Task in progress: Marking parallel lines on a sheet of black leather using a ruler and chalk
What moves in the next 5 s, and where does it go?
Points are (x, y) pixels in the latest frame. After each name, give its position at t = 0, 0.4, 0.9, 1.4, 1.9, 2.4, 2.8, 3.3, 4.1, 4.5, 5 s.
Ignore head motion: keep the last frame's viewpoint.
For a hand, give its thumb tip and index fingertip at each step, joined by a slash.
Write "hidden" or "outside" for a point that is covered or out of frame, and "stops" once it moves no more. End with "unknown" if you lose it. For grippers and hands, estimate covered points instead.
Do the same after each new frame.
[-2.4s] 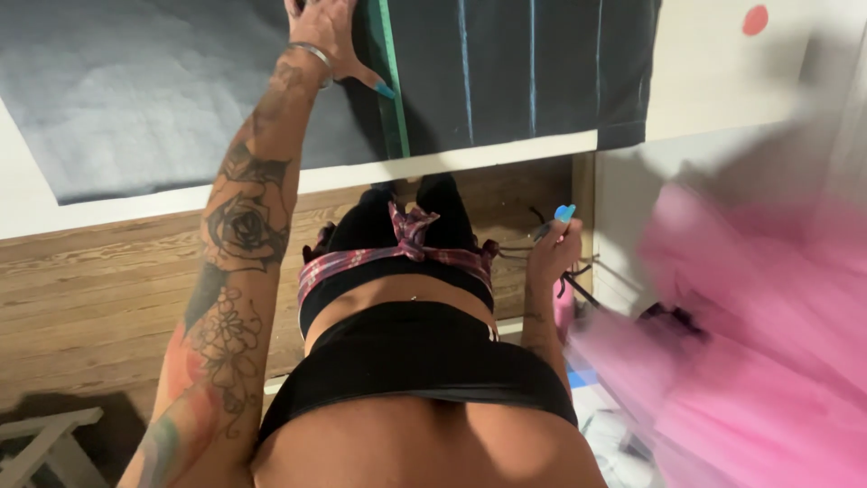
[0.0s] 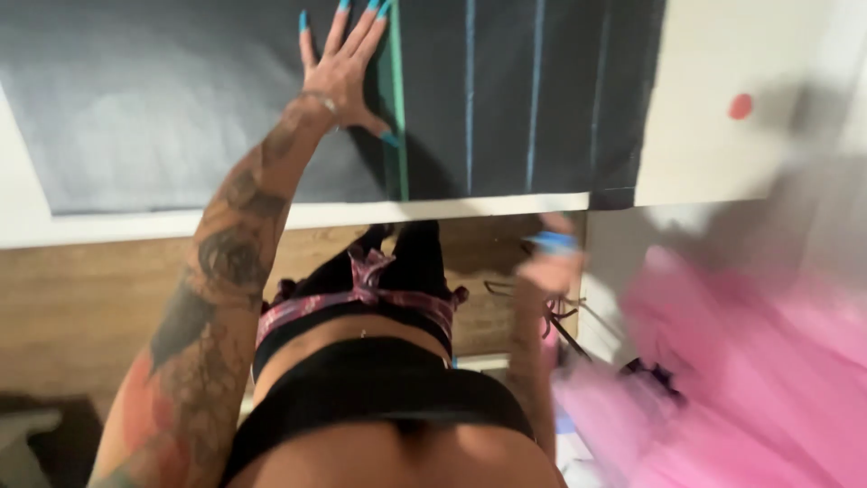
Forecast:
translucent green ruler: (393, 89) (390, 103) (389, 88) (385, 77) (386, 107) (393, 106) (390, 103) (389, 107) (383, 103) stops
blue tailor's chalk: (551, 241) (384, 238) (381, 234) (391, 236) (415, 241) (411, 235) (492, 222) (421, 157) (405, 147) stops
right hand: (568, 252)/(563, 261) (380, 229)/(383, 197) (380, 232)/(380, 202) (392, 235)/(390, 205) (421, 239)/(423, 207) (417, 236)/(416, 208) (495, 229)/(494, 201) (426, 166)/(428, 171) (415, 149)/(418, 157) (409, 153)/(416, 162) (414, 146)/(422, 162)

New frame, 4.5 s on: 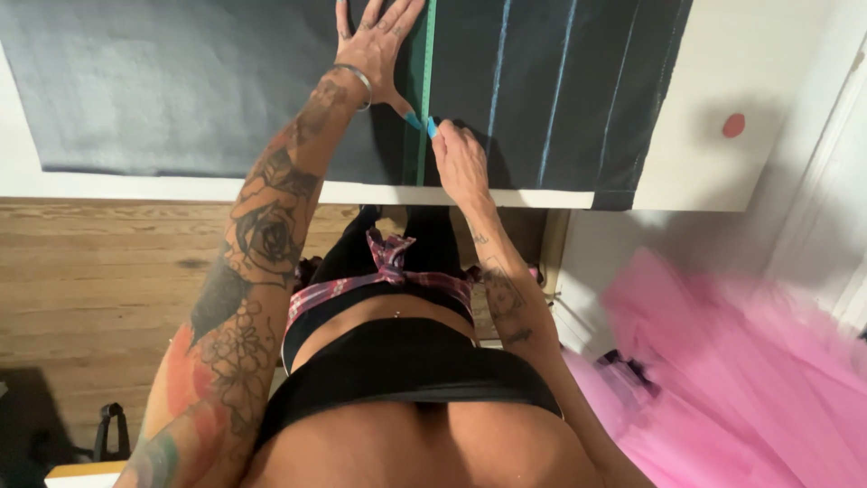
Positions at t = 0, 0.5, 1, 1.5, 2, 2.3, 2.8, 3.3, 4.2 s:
blue tailor's chalk: (432, 127) (441, 124) (450, 120) (513, 149) (504, 171) (495, 175) (498, 187) (488, 183) (646, 187)
right hand: (439, 133)/(444, 142) (449, 127)/(453, 143) (458, 124)/(461, 145) (517, 158)/(511, 178) (508, 179)/(502, 199) (501, 182)/(495, 201) (503, 195)/(500, 214) (492, 188)/(494, 209) (658, 197)/(624, 199)

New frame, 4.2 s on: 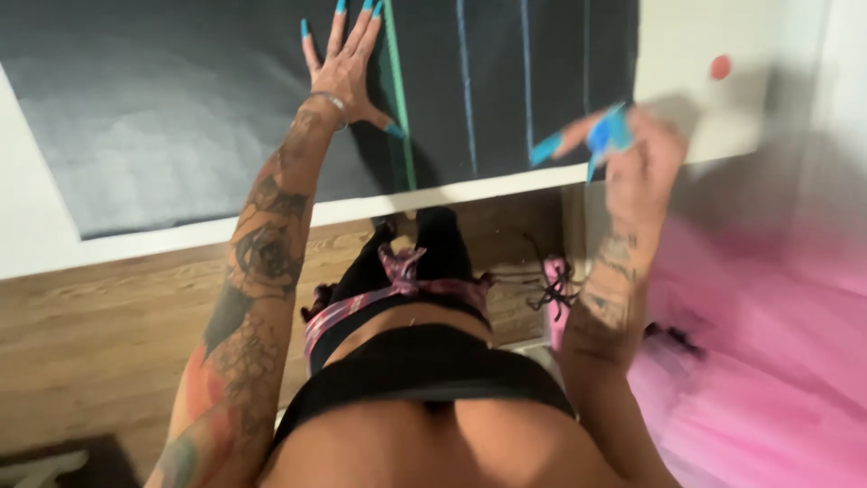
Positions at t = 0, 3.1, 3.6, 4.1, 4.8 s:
translucent green ruler: (390, 87) hidden (392, 95) (392, 91) (390, 62)
blue tailor's chalk: (606, 133) (412, 175) (417, 182) (409, 124) (401, 56)
right hand: (618, 139)/(590, 150) (418, 178)/(421, 188) (425, 188)/(428, 201) (419, 135)/(416, 141) (404, 64)/(409, 74)

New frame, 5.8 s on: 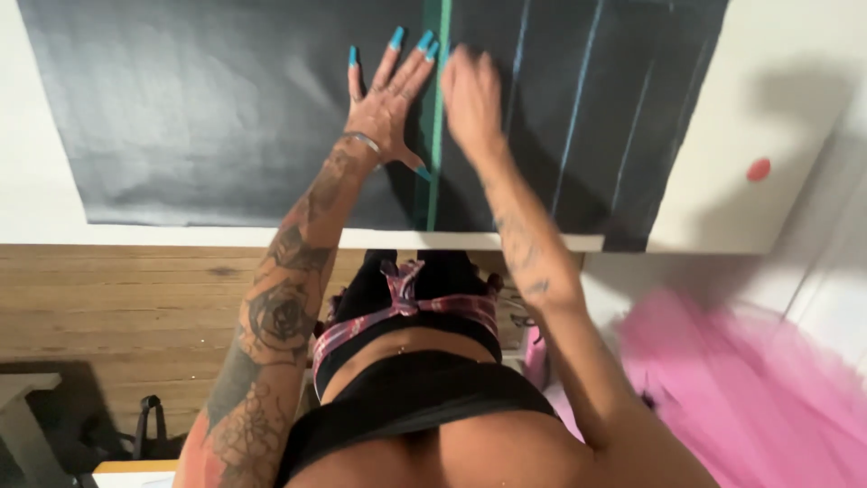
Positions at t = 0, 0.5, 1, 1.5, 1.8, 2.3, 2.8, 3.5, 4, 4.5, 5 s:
translucent green ruler: (432, 115) (425, 138) (398, 189) (547, 217) (535, 196) (544, 193) (546, 195) (423, 191) (411, 201) (401, 201) (395, 201)
blue tailor's chalk: (448, 57) (615, 315) (590, 368) (601, 253) (594, 212) (606, 210) (618, 217) (582, 241) (525, 234) (515, 236) (511, 235)
left hand: (418, 173)/(429, 60) (414, 186)/(418, 69) (449, 214)/(356, 170) (512, 246)/(530, 212) (501, 241)/(504, 204) (506, 241)/(500, 205) (497, 262)/(502, 226) (420, 232)/(416, 190) (445, 248)/(435, 209) (434, 237)/(422, 205) (429, 238)/(416, 204)
right hand: (452, 64)/(455, 62) (612, 325)/(591, 338) (592, 378)/(571, 382) (602, 257)/(612, 235) (600, 219)/(603, 191) (612, 211)/(613, 185) (621, 221)/(619, 202) (584, 249)/(587, 227) (526, 238)/(522, 215) (518, 244)/(512, 232) (514, 242)/(507, 223)

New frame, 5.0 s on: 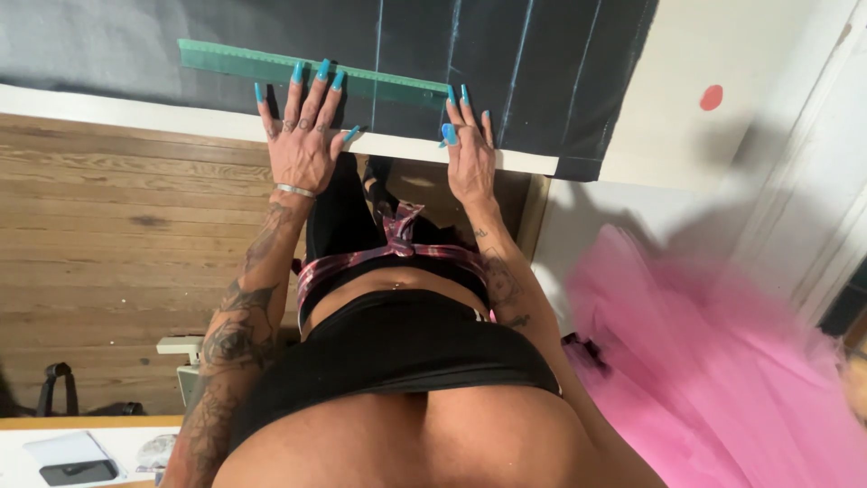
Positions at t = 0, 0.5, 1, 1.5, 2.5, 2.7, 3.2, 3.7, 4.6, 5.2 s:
translucent green ruler: (314, 73) (319, 75) (315, 74) (323, 75) outside outside outside outside outside outside
blue tailor's chalk: (448, 133) (449, 134) (499, 119) (517, 140) (309, 172) (327, 145) (306, 160) (404, 139) (426, 14) (423, 39)
left hand: (355, 127)/(339, 80) (356, 127)/(340, 81) (355, 129)/(339, 81) (306, 112)/(274, 67) outside outside outside (267, 37)/outside (275, 41)/outside (270, 47)/outside
right hand: (450, 137)/(445, 121) (451, 139)/(446, 129) (501, 125)/(486, 106) (520, 147)/(516, 119) (301, 168)/(308, 140) (331, 148)/(337, 114) (312, 171)/(309, 136) (402, 142)/(405, 143) (431, 22)/(422, 43) (427, 52)/(414, 69)

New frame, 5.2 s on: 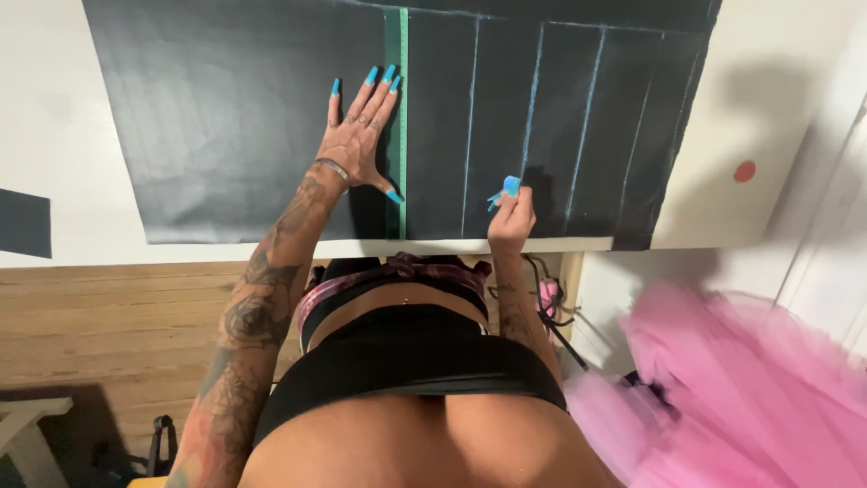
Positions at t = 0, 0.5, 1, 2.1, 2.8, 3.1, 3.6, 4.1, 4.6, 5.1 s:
translucent green ruler: (396, 125) (398, 144) (398, 144) (394, 134) (388, 146) (395, 135) (391, 146) stops
blue tailor's chalk: (511, 184) (534, 234) (440, 268) (400, 264) (408, 279) (396, 278) (495, 276) (453, 269) (464, 281) (456, 282)
left hand: (396, 203)/(392, 89) (366, 210)/(338, 100) (370, 202)/(359, 107) (389, 192)/(389, 89) (381, 191)/(381, 87) (389, 189)/(387, 87) (385, 181)/(386, 90) (390, 184)/(391, 92) stops
right hand: (515, 195)/(504, 205) (535, 244)/(521, 237) (447, 275)/(448, 255) (408, 266)/(400, 240) (409, 281)/(410, 252) (397, 280)/(399, 253) (495, 284)/(485, 287) (455, 277)/(449, 280) (465, 289)/(457, 295) (458, 290)/(450, 294)

